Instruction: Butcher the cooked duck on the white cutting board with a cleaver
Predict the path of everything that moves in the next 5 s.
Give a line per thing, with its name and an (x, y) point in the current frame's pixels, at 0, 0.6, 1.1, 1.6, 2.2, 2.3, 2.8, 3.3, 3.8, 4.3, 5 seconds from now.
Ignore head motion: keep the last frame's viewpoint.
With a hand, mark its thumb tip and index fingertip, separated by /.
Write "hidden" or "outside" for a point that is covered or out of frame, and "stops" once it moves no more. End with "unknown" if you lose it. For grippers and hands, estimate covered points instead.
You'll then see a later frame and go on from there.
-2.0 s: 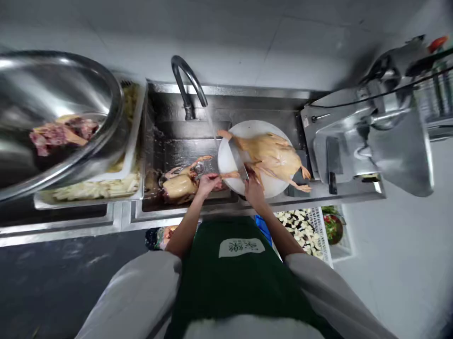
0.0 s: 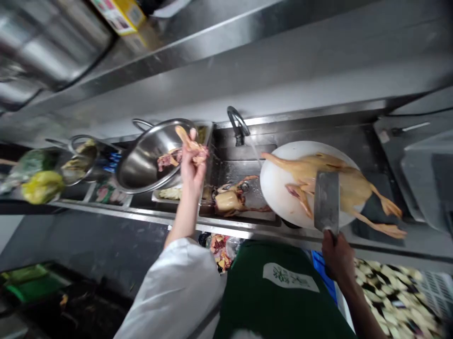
steel cleaver: (327, 203) (302, 202) (286, 203) (278, 200) (277, 195) (277, 194) (254, 192) stops
long duck piece with yellow skin: (191, 144) hidden hidden (145, 147) (142, 141) (141, 142) (130, 143) (99, 138) (174, 151) stops
right hand: (324, 231)/(323, 236) (306, 229)/(310, 235) (294, 227)/(295, 232) (289, 221)/(293, 213) (287, 214)/(292, 207) (287, 215)/(292, 207) (206, 171)/(204, 163) (147, 149)/(152, 155) (154, 151)/(153, 149) (154, 161)/(151, 154) (142, 143)/(151, 149)

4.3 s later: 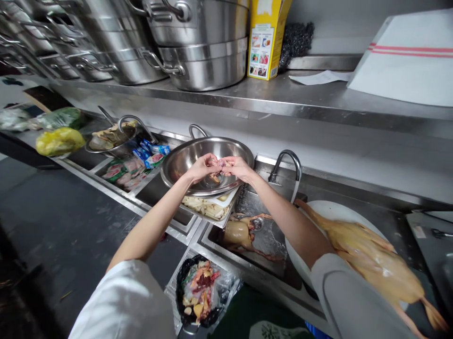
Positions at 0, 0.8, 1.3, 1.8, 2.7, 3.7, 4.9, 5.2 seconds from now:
steel cleaver: (325, 247) (325, 247) (325, 247) (325, 247) outside (330, 242) (333, 235) (324, 240)
short meaty duck wing piece: (332, 252) (332, 252) (332, 252) (332, 252) (341, 258) (315, 259) (312, 259) (308, 257)
left hand: (223, 169)/(218, 163) (223, 157)/(217, 160) (185, 146)/(182, 148) unknown
right hand: (219, 171)/(219, 163) (218, 152)/(224, 161) (238, 136)/(234, 147) (309, 253)/(303, 242) outside (332, 280)/(325, 276) (336, 273)/(329, 268) (326, 270)/(322, 271)

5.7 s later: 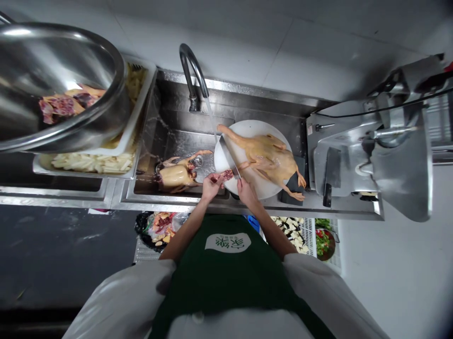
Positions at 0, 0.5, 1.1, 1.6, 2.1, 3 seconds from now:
steel cleaver: (230, 158) (271, 166) (261, 188) (254, 183) stops
short meaty duck wing piece: (225, 176) (233, 163) (226, 151) (226, 151) (226, 151) (201, 117)
thin duck wing tip: (246, 165) (246, 165) (211, 175) (146, 218) hidden hidden
left hand: (225, 176)/(220, 179) (237, 169)/(235, 165) (212, 184)/(205, 178) (160, 208)/(158, 211) (199, 165)/(197, 163) (210, 118)/(207, 116)
right hand: (241, 179)/(239, 179) (272, 194)/(268, 193) (271, 214)/(268, 213) (266, 205)/(267, 205) (267, 206)/(266, 205) (260, 205)/(257, 207)

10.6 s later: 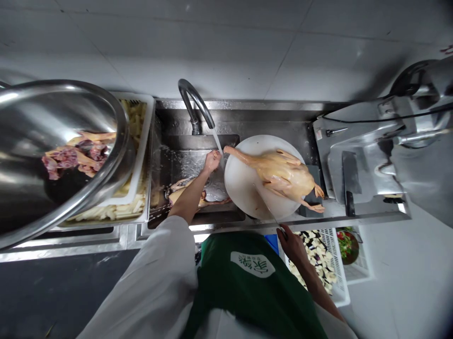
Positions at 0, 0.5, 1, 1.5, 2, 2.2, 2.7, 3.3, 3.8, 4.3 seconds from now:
steel cleaver: (267, 206) (268, 206) (268, 207) (268, 202) (266, 192) (261, 198) (256, 194) (261, 201) stops
short meaty duck wing piece: (216, 158) (218, 158) (216, 161) (212, 164) (247, 194) (248, 193) (246, 193) (250, 196) hidden hidden
right hand: (278, 230)/(277, 227) (279, 230)/(277, 227) (278, 229)/(277, 226) (282, 226)/(278, 220) (279, 215)/(279, 214) (276, 219)/(277, 219) (275, 216)/(276, 214) (273, 215)/(273, 213) stops

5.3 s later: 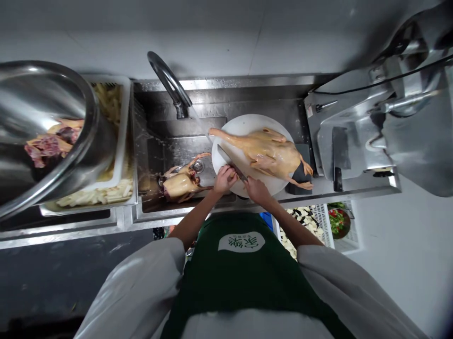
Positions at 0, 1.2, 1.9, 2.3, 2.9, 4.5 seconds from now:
steel cleaver: (232, 164) (227, 143) (250, 176) (237, 164) (231, 160) (237, 183)
left hand: (235, 173)/(235, 171) (197, 186)/(198, 189) (240, 174)/(240, 173) (210, 178)/(212, 177) (223, 179)/(225, 177) unknown
right hand: (244, 180)/(245, 181) (243, 174)/(244, 174) (262, 193)/(262, 194) (248, 188)/(248, 188) (239, 184)/(240, 183) (250, 196)/(250, 198)

